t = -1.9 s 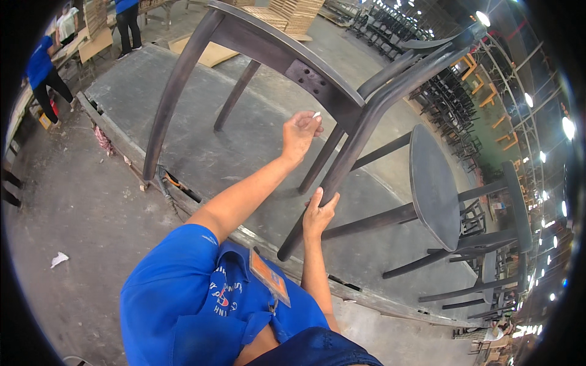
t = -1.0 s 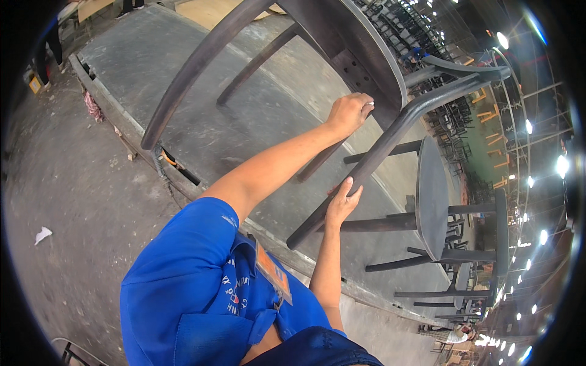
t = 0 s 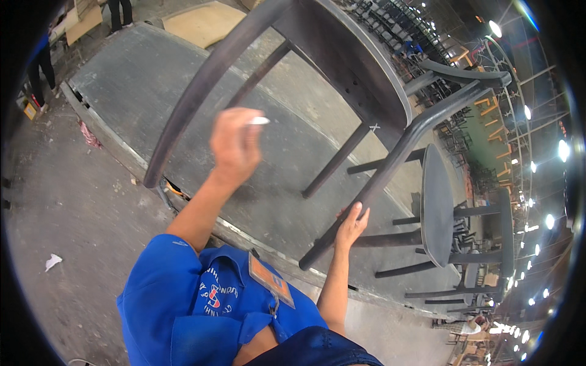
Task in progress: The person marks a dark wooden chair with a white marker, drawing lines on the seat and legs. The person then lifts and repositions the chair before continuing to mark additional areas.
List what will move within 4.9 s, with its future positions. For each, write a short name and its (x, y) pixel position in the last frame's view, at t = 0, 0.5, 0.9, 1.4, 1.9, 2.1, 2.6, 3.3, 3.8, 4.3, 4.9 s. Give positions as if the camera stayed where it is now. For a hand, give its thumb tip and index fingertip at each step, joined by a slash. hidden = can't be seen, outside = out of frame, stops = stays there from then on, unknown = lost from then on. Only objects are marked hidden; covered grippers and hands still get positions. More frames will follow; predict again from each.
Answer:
dark wooden chair: (353, 87) (337, 83) (340, 76) (348, 68) (345, 64) (346, 63) (357, 57) (355, 57) (343, 61) (341, 55) (337, 47)
white chalk marker: (259, 121) (156, 102) (158, 96) (172, 74) (168, 65) (162, 74) (191, 48) (196, 47) (140, 106) (134, 123) (144, 133)
left hand: (254, 122)/(253, 114) (154, 105)/(152, 98) (156, 100)/(155, 94) (173, 78)/(168, 72) (169, 70)/(162, 64) (165, 77)/(157, 72) (194, 52)/(185, 47) (196, 50)/(187, 46) (141, 108)/(135, 104) (135, 126)/(130, 121) (142, 136)/(142, 131)
right hand: (359, 204)/(357, 204) (379, 181)/(390, 175) (414, 132)/(420, 133) (355, 189)/(367, 187) (312, 217)/(333, 213) (313, 215)/(334, 209) (326, 197)/(340, 192) (329, 196)/(344, 191) (315, 210)/(333, 204) (317, 213)/(346, 211) (268, 36)/(289, 3)

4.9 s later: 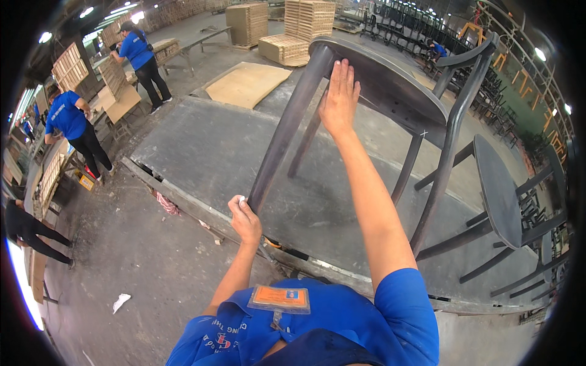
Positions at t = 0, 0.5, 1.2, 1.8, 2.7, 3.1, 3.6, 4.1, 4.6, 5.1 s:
dark wooden chair: (389, 91) (388, 108) (371, 107) (339, 103) (374, 101) (396, 103) (404, 97) (411, 101) (406, 97) (404, 103)
white chalk marker: (243, 199) (241, 194) (209, 171) (232, 191) (280, 229) (288, 190) (320, 196) (311, 194) (319, 170) (302, 215)
left hand: (242, 201)/(239, 197) (242, 196)/(239, 191) (209, 176)/(205, 175) (323, 241)/(330, 245) (276, 230)/(286, 234) (282, 187)/(291, 191) (320, 195)/(317, 194) (310, 192)/(310, 189) (316, 174)/(314, 168) (300, 220)/(296, 217)
right hand: (330, 95)/(339, 63) (419, 201)/(439, 190) (360, 262)/(367, 261) (318, 283)/(324, 260) (422, 218)/(405, 223) (444, 212)/(447, 204) (441, 205)/(453, 192) (437, 205)/(453, 189) (417, 228)/(429, 211) (425, 203)/(432, 190)

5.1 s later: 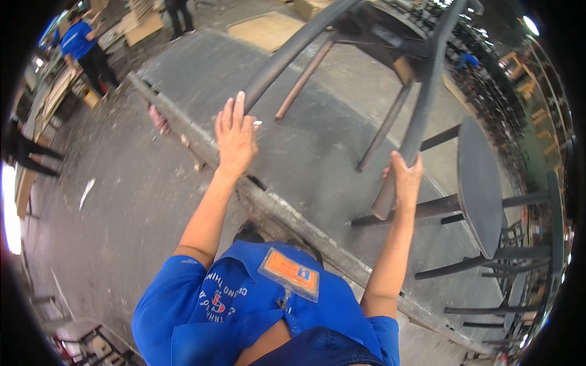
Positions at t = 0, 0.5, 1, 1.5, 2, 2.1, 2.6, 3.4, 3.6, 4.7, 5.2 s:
dark wooden chair: (385, 38) (376, 40) (389, 53) (374, 84) (370, 39) (368, 35) (351, 41) (368, 50) (383, 62) (332, 10) (331, 7)
white chalk marker: (257, 123) (194, 118) (216, 137) (200, 61) (278, 120) (275, 128) (234, 159) (185, 115) (200, 107) (203, 89) (211, 91)
left hand: (254, 127)/(250, 122) (194, 123)/(197, 118) (215, 133)/(217, 129) (199, 63)/(201, 63) (271, 116)/(280, 126) (270, 128)/(278, 137) (232, 160)/(233, 158) (181, 115)/(187, 119) (195, 107)/(201, 112) (199, 89)/(203, 92) (210, 90)/(210, 89)
right hand: (393, 152)/(407, 147) (387, 164)/(395, 163) (337, 229)/(347, 224) (261, 170)/(275, 170) (248, 176)/(271, 159) (252, 195)/(262, 175) (390, 129)/(381, 132) (404, 184)/(388, 181) (411, 196)/(398, 198) (401, 95)/(400, 114) (399, 88)/(399, 109)

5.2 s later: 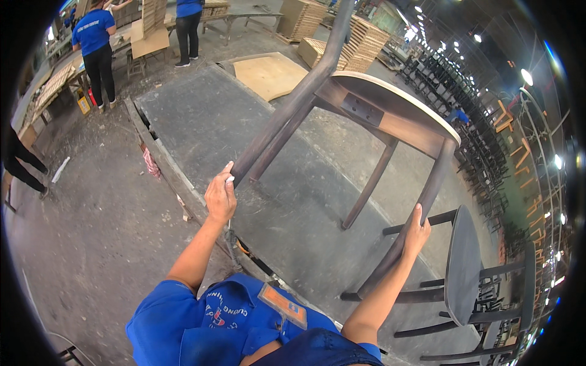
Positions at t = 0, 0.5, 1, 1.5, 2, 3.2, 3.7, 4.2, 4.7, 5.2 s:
dark wooden chair: (380, 112) (384, 114) (383, 119) (383, 120) (386, 119) (357, 155) (369, 148) (381, 165) (378, 129) (367, 108)
white chalk marker: (230, 179) (217, 167) (212, 174) (213, 173) (212, 174) (234, 130) (217, 149) (195, 178) hidden hidden
left hand: (230, 179)/(229, 176) (216, 170)/(217, 166) (211, 176)/(210, 174) (211, 175)/(209, 172) (211, 176)/(210, 172) (233, 131)/(228, 129) (217, 151)/(214, 147) (193, 184)/(192, 182) (206, 257)/(211, 260) (231, 255)/(229, 255)
right hand: (419, 205)/(412, 219) (416, 204)/(415, 214) (432, 197)/(435, 198) (442, 176)/(433, 174) (451, 157)/(435, 164) (382, 246)/(381, 242) (363, 269)/(365, 264) (371, 255)/(380, 252) (379, 250)/(384, 249) (390, 231)/(398, 228)

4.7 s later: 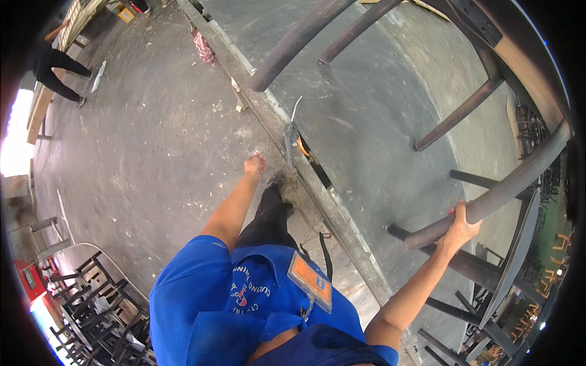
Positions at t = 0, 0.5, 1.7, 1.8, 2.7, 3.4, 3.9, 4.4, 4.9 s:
dark wooden chair: (499, 59) (488, 30) (468, 17) (470, 19) (494, 40) (484, 76) (442, 151) (315, 185) (62, 214)
left hand: (253, 150)/(258, 155) (282, 152)/(281, 152) (282, 149)/(278, 149) (281, 146)/(277, 145) outside unknown
right hand: (461, 202)/(465, 204) (482, 185)/(488, 186) (494, 178)/(499, 177) (492, 180)/(498, 178) (423, 206)/(440, 205) (494, 267)/(490, 236) (522, 219)/(504, 183) (515, 177)/(497, 149) unknown

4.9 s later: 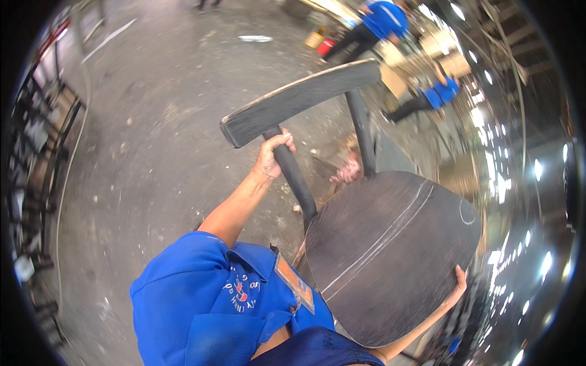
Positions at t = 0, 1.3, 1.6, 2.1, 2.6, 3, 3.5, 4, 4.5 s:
dark wooden chair: (389, 247) (113, 108) (95, 118) (93, 138) (94, 138) (98, 136) (103, 139) (102, 140) (96, 123)
left hand: (287, 138)/(287, 135) (59, 150)/(54, 156) (49, 158)/(44, 162) (55, 169)/(52, 169) (58, 159)/(61, 174) (48, 159)/(52, 168) (49, 163)/(52, 168) (50, 163)/(52, 169) (46, 147)/(43, 147)
right hand: (459, 270)/(457, 262) (156, 72)/(154, 81) (142, 80)/(140, 89) (141, 117)/(144, 126) (146, 142)/(157, 144) (183, 147)/(190, 150) (194, 151)/(201, 155) (187, 149)/(193, 152) (175, 149)/(180, 151)

